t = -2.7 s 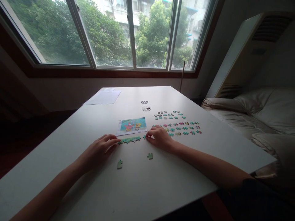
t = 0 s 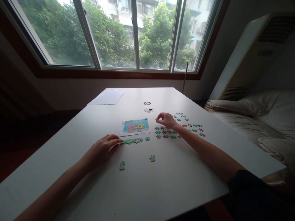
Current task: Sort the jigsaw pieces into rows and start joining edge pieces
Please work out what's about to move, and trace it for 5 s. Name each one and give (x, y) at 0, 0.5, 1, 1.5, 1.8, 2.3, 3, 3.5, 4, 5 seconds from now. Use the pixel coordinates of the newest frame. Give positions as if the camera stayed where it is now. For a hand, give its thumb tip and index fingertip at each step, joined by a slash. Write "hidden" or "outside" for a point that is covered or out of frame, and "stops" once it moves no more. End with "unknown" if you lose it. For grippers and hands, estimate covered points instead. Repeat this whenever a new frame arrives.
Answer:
green jigsaw edge piece: (157, 121) (152, 131) (145, 145) (140, 138) (142, 139) (144, 135) (145, 139) stops
left hand: (120, 145)/(124, 143) (137, 139)/(138, 141) (142, 145)/(143, 147) (139, 140)/(139, 142) (140, 140)/(141, 143) (131, 143)/(135, 142) (130, 144)/(135, 144) stops
right hand: (157, 121)/(158, 120) (149, 138)/(143, 136) (146, 144)/(141, 135) (144, 144)/(143, 135) (145, 142)/(143, 136) (146, 138)/(145, 134) (145, 142)/(145, 138) (144, 141)/(144, 140) (149, 138)/(148, 138) (148, 142)/(147, 138)

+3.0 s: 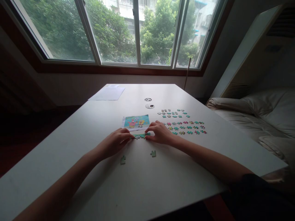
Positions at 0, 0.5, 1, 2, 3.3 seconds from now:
left hand: (130, 139)/(136, 139) (131, 139)/(136, 139) (130, 139)/(136, 138) (130, 139)/(135, 139) (139, 140)/(145, 138)
right hand: (146, 138)/(146, 133) (145, 136)/(145, 135) (150, 133)/(149, 133) (149, 138)/(148, 134) (150, 136)/(149, 135)

